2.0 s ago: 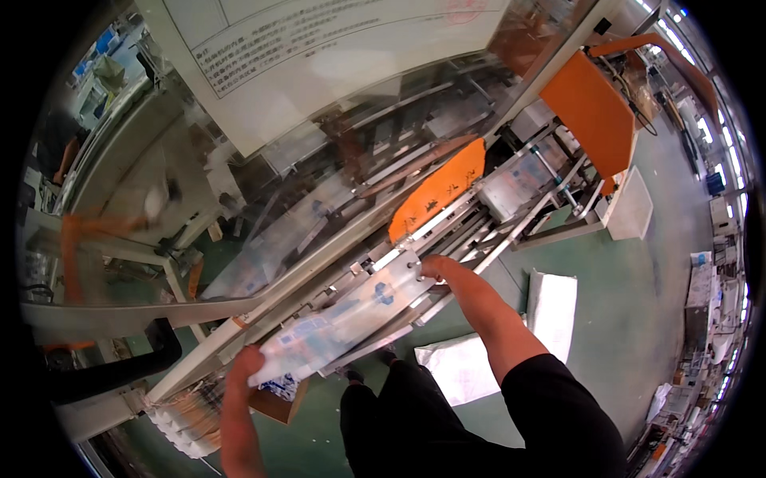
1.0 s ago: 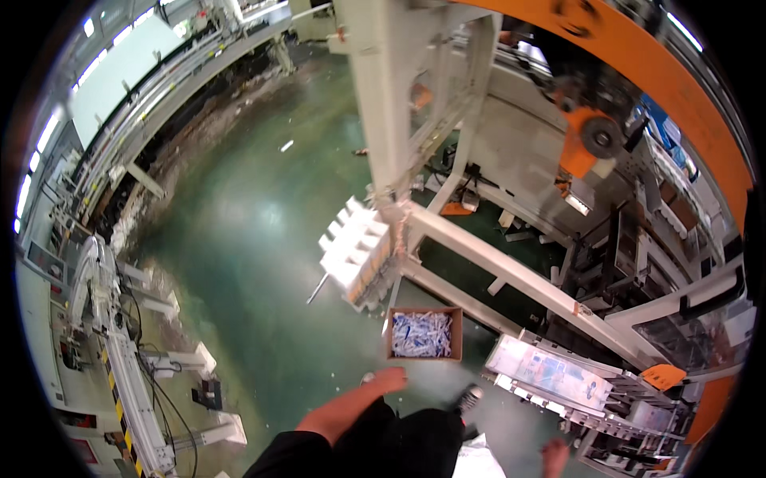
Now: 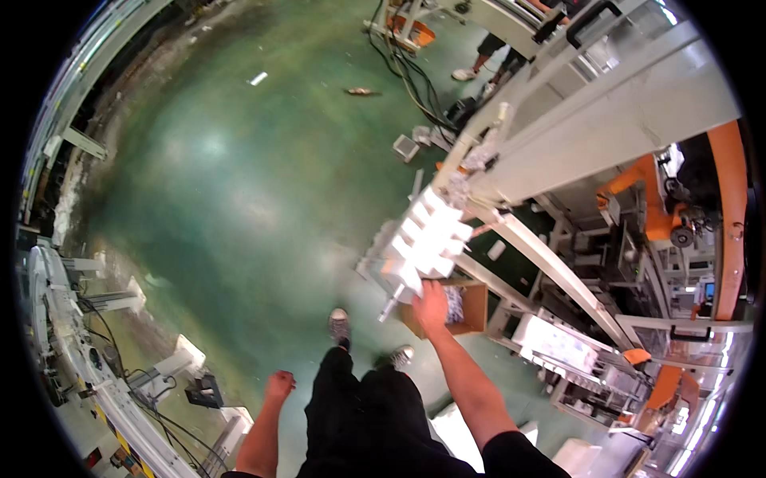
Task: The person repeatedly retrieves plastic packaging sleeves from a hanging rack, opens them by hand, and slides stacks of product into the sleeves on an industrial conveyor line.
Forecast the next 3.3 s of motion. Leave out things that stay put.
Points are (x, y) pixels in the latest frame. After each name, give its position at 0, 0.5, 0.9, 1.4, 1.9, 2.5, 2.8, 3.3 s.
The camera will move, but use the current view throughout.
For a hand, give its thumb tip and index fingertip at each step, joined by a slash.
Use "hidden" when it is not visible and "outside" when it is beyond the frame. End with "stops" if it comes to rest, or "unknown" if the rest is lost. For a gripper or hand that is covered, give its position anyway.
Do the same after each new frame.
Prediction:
stack of printed plastic sleeves: (400, 277) (391, 276) (384, 285) (473, 416) (641, 410) (631, 394) (587, 368) (580, 353)
left hand: (292, 377)/(295, 379) (308, 346)/(306, 345) (368, 364)/(368, 331) (413, 384)/(423, 358) (562, 396)/(575, 383) (561, 363)/(562, 362) (559, 330)/(554, 326) (568, 321)/(560, 315)
right hand: (415, 298)/(425, 286) (400, 320)/(404, 309) (412, 364)/(414, 346) (543, 468)/(559, 459) unknown

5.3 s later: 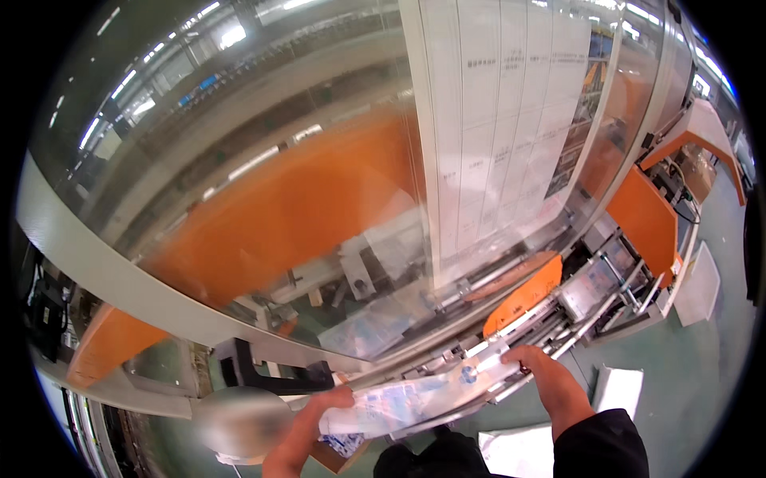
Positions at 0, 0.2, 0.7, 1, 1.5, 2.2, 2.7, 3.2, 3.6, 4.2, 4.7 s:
stack of printed plastic sleeves: (416, 398) (427, 390) (430, 393) (440, 393) (434, 394) (430, 390) (419, 399) stops
stack of printed plastic sleeves: hidden hidden hidden hidden hidden hidden (241, 460) (240, 458) (257, 474) outside outside
left hand: (349, 401)/(347, 399) (352, 404)/(348, 402) (349, 405)/(348, 403) (351, 408)/(349, 405) (358, 410)/(358, 406) (357, 415)/(359, 410) outside (242, 465)/(230, 453) (263, 477)/(262, 474) outside outside
right hand: (502, 362)/(505, 362) (505, 362)/(504, 362) (505, 361)/(503, 364) (502, 368)/(503, 367) (504, 369)/(508, 368) (513, 351)/(516, 344) outside/(305, 476) (256, 464)/(249, 450) (266, 474)/(260, 468) outside outside

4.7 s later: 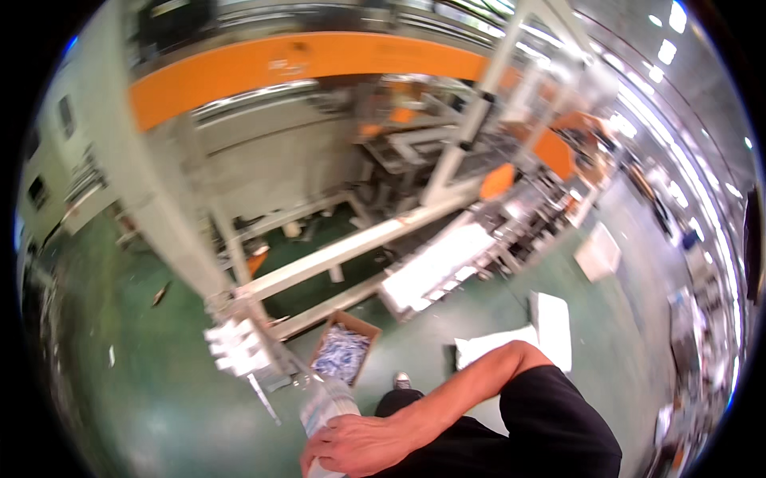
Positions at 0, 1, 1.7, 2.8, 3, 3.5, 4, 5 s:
stack of printed plastic sleeves: (328, 416) (488, 202) (452, 250) (445, 256) stops
left hand: (336, 456)/(317, 430) (406, 287)/(406, 282) (398, 262)/(387, 267) (395, 257)/(383, 262) (395, 258)/(383, 262) (385, 263)/(372, 266) (384, 265)/(373, 269) (389, 269)/(381, 272)
right hand: (354, 476)/(334, 461) (544, 157)/(538, 156) (489, 238)/(488, 244) (479, 249)/(478, 254) (480, 251)/(479, 256) (477, 246)/(475, 253) (481, 250)/(479, 254) (485, 249)/(480, 250)

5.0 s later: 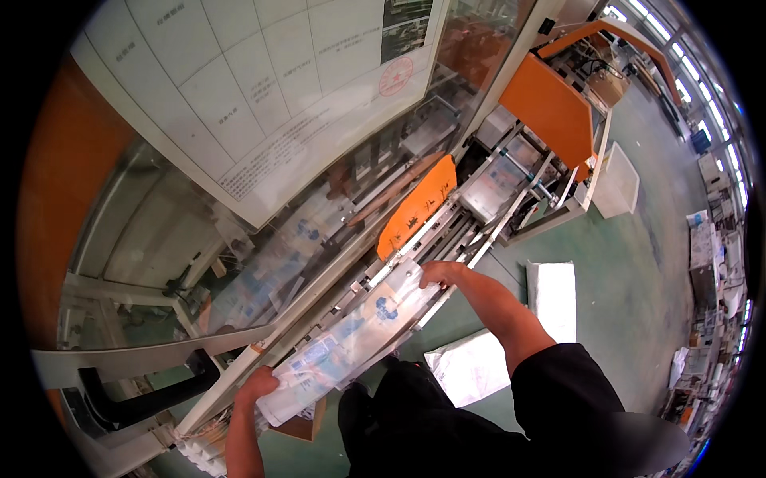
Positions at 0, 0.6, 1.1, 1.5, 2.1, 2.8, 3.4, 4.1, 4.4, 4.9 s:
stack of printed plastic sleeves: (347, 343) (340, 345) (341, 348) (346, 340) (352, 338) (350, 339) (351, 339) (345, 340) (357, 336) (329, 375)
left hand: (274, 382)/(274, 374) (279, 369)/(281, 363) (281, 372)/(282, 370) (279, 377)/(279, 371) (277, 376)/(278, 371) (281, 379)/(283, 372) (286, 381)/(285, 374) (290, 383)/(288, 377) (297, 381)/(295, 376) (290, 394)/(288, 390)
right hand: (422, 287)/(422, 276) (420, 286)/(421, 284) (417, 285)/(418, 283) (415, 284)/(414, 290) (421, 287)/(422, 290) (420, 289)/(421, 275) (418, 283)/(419, 277) (413, 285)/(420, 280) (426, 286)/(430, 282) (347, 424)/(354, 415)

